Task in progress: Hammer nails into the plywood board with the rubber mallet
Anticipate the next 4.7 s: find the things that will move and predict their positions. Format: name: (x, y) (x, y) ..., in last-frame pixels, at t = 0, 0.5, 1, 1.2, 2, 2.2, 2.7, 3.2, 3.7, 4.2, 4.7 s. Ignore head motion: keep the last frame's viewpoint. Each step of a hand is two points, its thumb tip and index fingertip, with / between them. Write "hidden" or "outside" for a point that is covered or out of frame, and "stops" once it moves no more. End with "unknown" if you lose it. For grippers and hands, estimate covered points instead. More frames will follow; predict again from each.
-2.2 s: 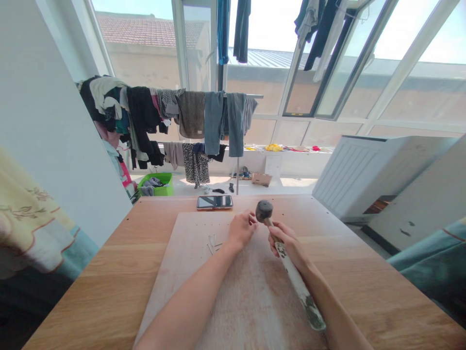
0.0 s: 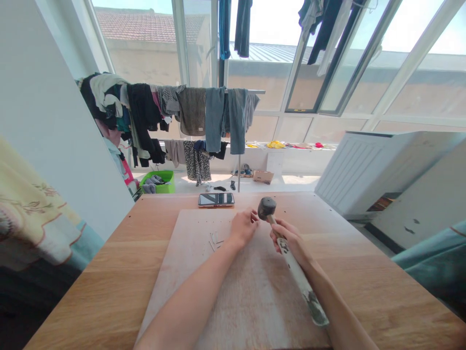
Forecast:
rubber mallet: (289, 258) (287, 256) (285, 257) (282, 256) (281, 256) (279, 255) (281, 256) (283, 255) (272, 252) (272, 260) (267, 263)
left hand: (257, 223)/(259, 218) (257, 224)/(258, 217) (262, 219)/(257, 213) (245, 223)/(243, 220) (240, 226)/(244, 223) (247, 214)/(249, 213) (248, 218)/(251, 217) stops
right hand: (272, 223)/(268, 221) (272, 223)/(269, 220) (269, 225)/(269, 226) (268, 228)/(269, 228) (267, 228)/(268, 227) (266, 228)/(268, 227) (266, 228)/(269, 226) (268, 225)/(269, 225) (259, 216)/(258, 215) (256, 224)/(255, 221) (252, 225)/(250, 224)

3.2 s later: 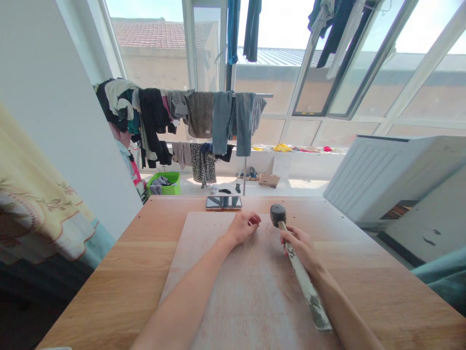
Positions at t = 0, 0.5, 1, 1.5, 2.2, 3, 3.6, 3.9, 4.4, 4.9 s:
rubber mallet: (295, 262) (284, 260) (283, 267) (279, 271) (282, 264) (285, 259) (287, 259) (286, 261) (276, 266) (270, 266)
left hand: (257, 226)/(260, 224) (257, 226)/(259, 220) (257, 226)/(259, 219) (255, 226)/(258, 223) (259, 228)/(260, 217) (229, 251)/(228, 247) (248, 222)/(249, 221) (247, 223)/(251, 219) (248, 223)/(252, 220) (247, 225)/(251, 223)
right hand: (278, 231)/(279, 231) (270, 221)/(268, 220) (267, 229)/(264, 226) (263, 231)/(260, 229) (271, 226)/(269, 226) (273, 228)/(273, 229) (277, 224)/(278, 231) (274, 226)/(275, 231) (261, 230)/(259, 228) (257, 231)/(256, 232)

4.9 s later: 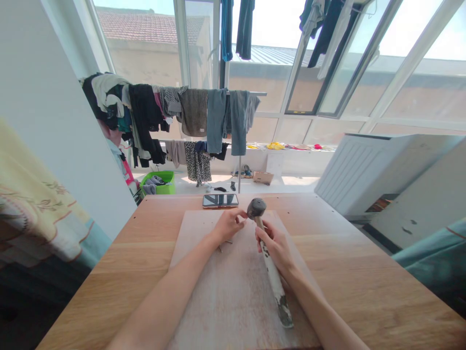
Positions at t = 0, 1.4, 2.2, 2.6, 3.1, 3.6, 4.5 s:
rubber mallet: (268, 260) (273, 259) (281, 278) (280, 284) (281, 282) (273, 274) (256, 258)
left hand: (245, 222)/(248, 220) (245, 221)/(245, 211) (232, 228)/(235, 225) (235, 221)/(236, 219) (236, 221)/(238, 220) (235, 222)/(237, 221) (232, 223)/(239, 213)
right hand: (255, 226)/(254, 228) (259, 225)/(257, 224) (259, 253)/(258, 253) (258, 257)/(259, 258) (261, 258)/(262, 251) (258, 258)/(264, 234) (243, 231)/(250, 212)

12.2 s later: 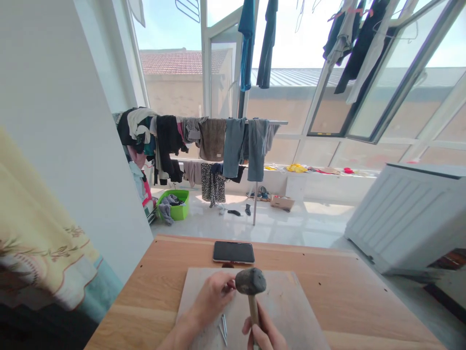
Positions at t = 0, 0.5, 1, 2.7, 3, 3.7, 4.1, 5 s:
left hand: (231, 293)/(241, 284) (231, 291)/(241, 281) (225, 305)/(227, 298) (226, 291)/(232, 290) (230, 288)/(236, 283) (220, 323)/(220, 312) (218, 320)/(222, 319) (220, 289)/(221, 291)

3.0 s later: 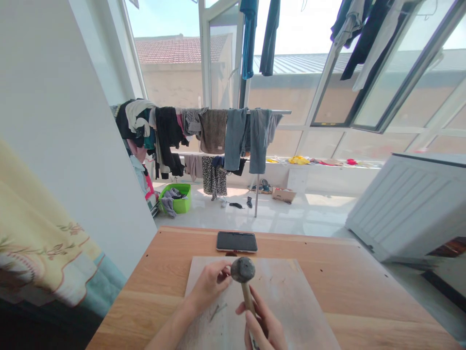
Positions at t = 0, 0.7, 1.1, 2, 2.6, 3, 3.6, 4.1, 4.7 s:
rubber mallet: (249, 303) (256, 304) (250, 308) (246, 312) (234, 311) (243, 313) (240, 322) (240, 323) (241, 318)
metal nail: hidden hidden hidden (211, 318) (211, 318) (210, 300) (209, 278) (211, 279) (212, 276)
left hand: (231, 278)/(237, 272) (221, 310)/(221, 299) (219, 307)/(223, 306) (221, 279)/(222, 280) (219, 282)/(225, 270) (207, 318)/(213, 300) (211, 275)/(213, 275) (209, 281)/(214, 282) (211, 279)/(215, 277)
right hand: (249, 309)/(243, 286) (258, 303)/(251, 282) (253, 308)/(247, 285) (248, 315)/(242, 290) (233, 312)/(230, 289) (244, 313)/(240, 289) (241, 317)/(236, 294) (241, 318)/(237, 295) (241, 313)/(237, 291)

